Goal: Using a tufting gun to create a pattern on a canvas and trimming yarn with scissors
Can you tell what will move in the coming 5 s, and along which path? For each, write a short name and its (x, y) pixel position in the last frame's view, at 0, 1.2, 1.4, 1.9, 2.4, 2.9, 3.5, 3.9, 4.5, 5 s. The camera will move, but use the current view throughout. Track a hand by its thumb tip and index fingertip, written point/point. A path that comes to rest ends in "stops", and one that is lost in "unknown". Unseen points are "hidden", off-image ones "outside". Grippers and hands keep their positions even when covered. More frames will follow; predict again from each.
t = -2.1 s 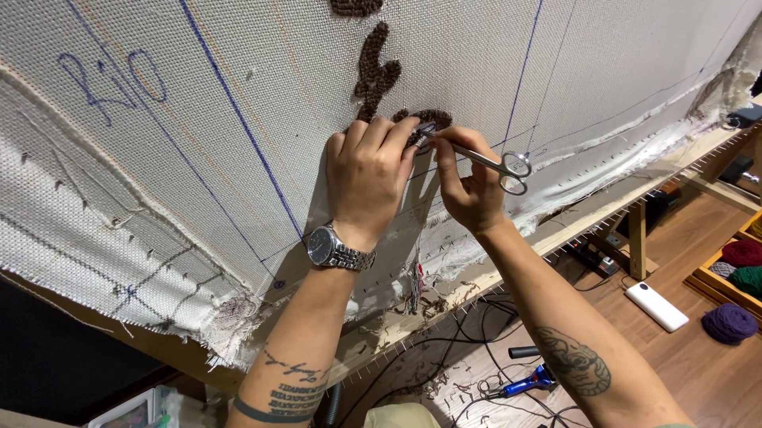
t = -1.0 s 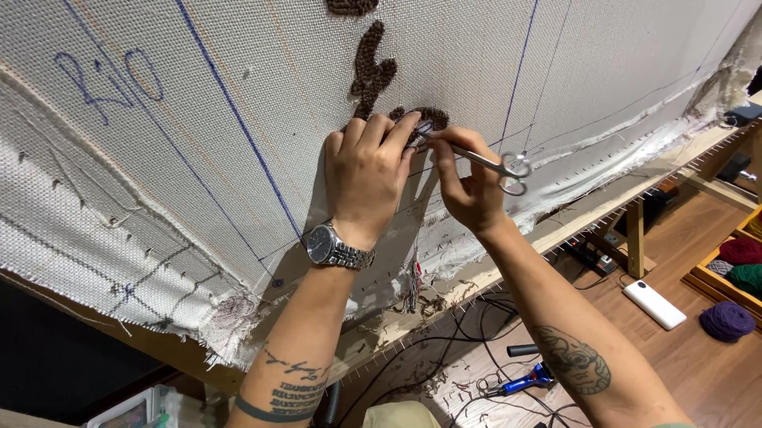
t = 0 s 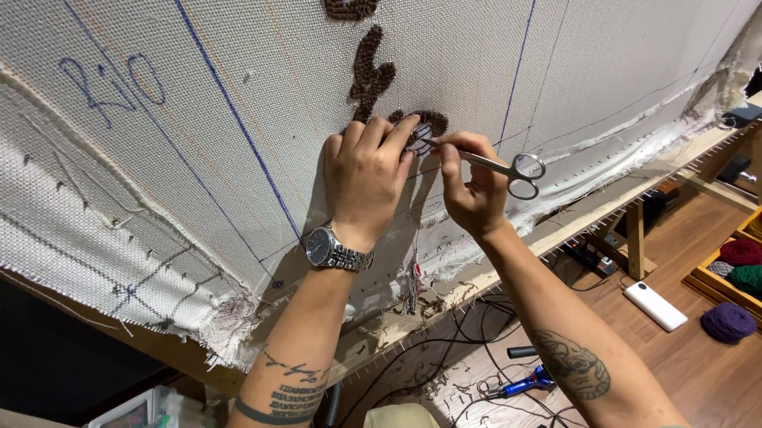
silver metal scissors: (491, 165) (491, 129) (485, 121) (505, 127) (500, 142) (495, 138) (491, 136) (499, 135) (510, 144) (529, 159)
left hand: (409, 151)/(413, 116) (408, 150)/(404, 123) (405, 147)/(406, 123) (412, 144)/(420, 138) (411, 130)/(411, 129) (416, 121)/(416, 117) (399, 151)/(407, 144) (406, 143)/(413, 142) (404, 168)/(415, 147) (436, 181)/(411, 182)
right hand: (443, 144)/(438, 142) (440, 125)/(433, 127) (442, 121)/(434, 122) (473, 123)/(467, 123) (460, 137)/(455, 133) (458, 135)/(452, 132) (455, 130)/(448, 128) (469, 128)/(463, 127) (477, 140)/(472, 142) (487, 150)/(479, 146)

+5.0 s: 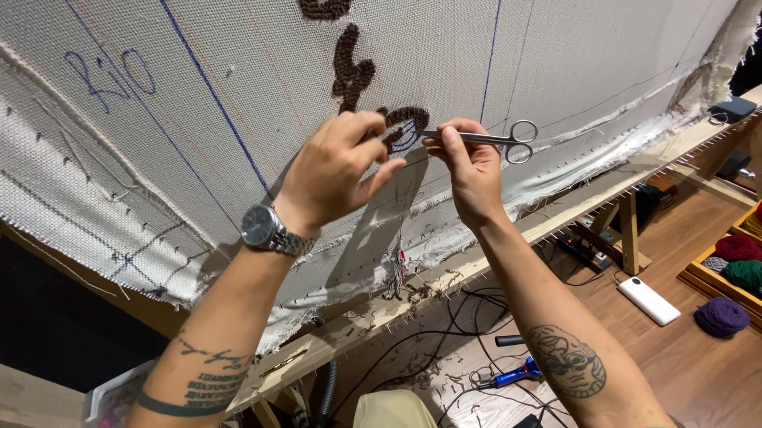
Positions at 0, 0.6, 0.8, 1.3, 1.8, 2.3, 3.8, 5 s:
silver metal scissors: (485, 139) (489, 140) (496, 141) (491, 178) (475, 161) (473, 164) (468, 163) (505, 180)
left hand: (398, 158)/(376, 160) (396, 173)/(392, 142) (399, 184)/(395, 163) (388, 245)/(386, 238) (414, 169)/(410, 139) (403, 160)/(407, 112) (401, 168)/(406, 113) (411, 162)/(416, 122)
right hand: (447, 131)/(441, 129) (452, 128)/(442, 130) (464, 127)/(452, 130) (451, 158)/(446, 161) (439, 139)/(433, 134) (441, 141)/(433, 136) (434, 142)/(425, 135) (476, 158)/(460, 163)

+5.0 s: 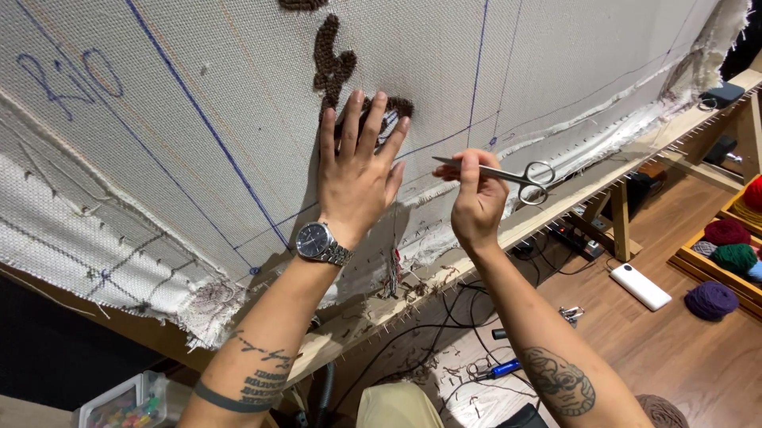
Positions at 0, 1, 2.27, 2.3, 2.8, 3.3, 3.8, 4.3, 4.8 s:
silver metal scissors: (500, 175) hidden (352, 320) stops
silver and blue tufting gun: (514, 357) (514, 357) (580, 321) (582, 322) (643, 343) (663, 315) (588, 325) (594, 332) (597, 322)
left hand: (402, 160)/(406, 118) (367, 293)/(369, 284) (536, 324)/(536, 324) (536, 325)/(537, 325) (529, 323)/(524, 328) (539, 300)/(529, 318) (497, 289)/(496, 293) (487, 279)/(493, 290) (492, 276)/(491, 266)
right hand: (470, 154)/(453, 160) (366, 330)/(372, 318) (636, 395)/(629, 389) (637, 396)/(630, 389) (714, 374)/(663, 378) (719, 361)/(699, 356) (599, 398)/(626, 384) (619, 379)/(625, 384) (626, 371)/(620, 359)

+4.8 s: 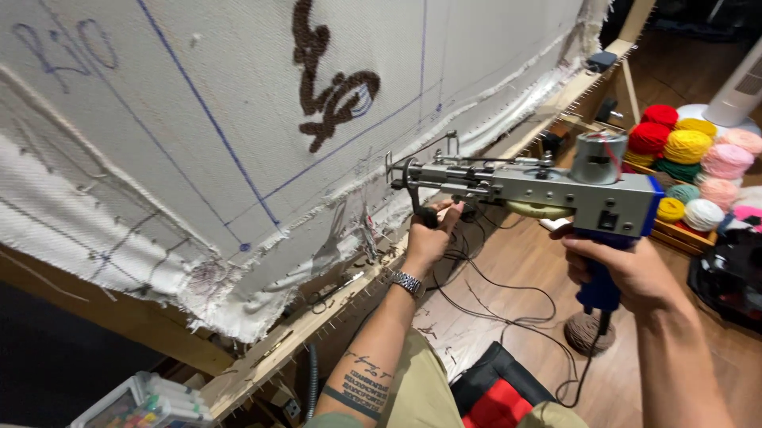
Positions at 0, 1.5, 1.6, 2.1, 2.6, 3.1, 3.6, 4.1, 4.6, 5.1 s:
silver and blue tufting gun: (548, 194) (498, 137) (488, 145) (474, 136) (483, 132) (542, 138) (553, 142) (570, 132) (539, 142) (534, 138)
brown yarn strand: hidden (436, 172) (431, 170) (423, 165) (429, 159) (459, 163) (473, 164) (463, 162) (449, 179) (448, 177)
left hand: (461, 206)/(456, 203) (416, 142)/(415, 144) (408, 145)/(408, 143) (396, 141)/(394, 141) (401, 137)/(398, 135) (444, 159)/(449, 146) (452, 157)/(437, 154) (460, 150)/(469, 149) (450, 171)/(456, 172) (447, 160)/(455, 154)
right hand: (567, 243)/(562, 239) (502, 188)/(507, 183) (489, 188)/(497, 193) (474, 186)/(480, 185) (479, 181)/(487, 182) (543, 200)/(550, 196) (555, 203)/(541, 185) (573, 199)/(551, 184) (543, 201)/(540, 192) (540, 198)/(536, 189)

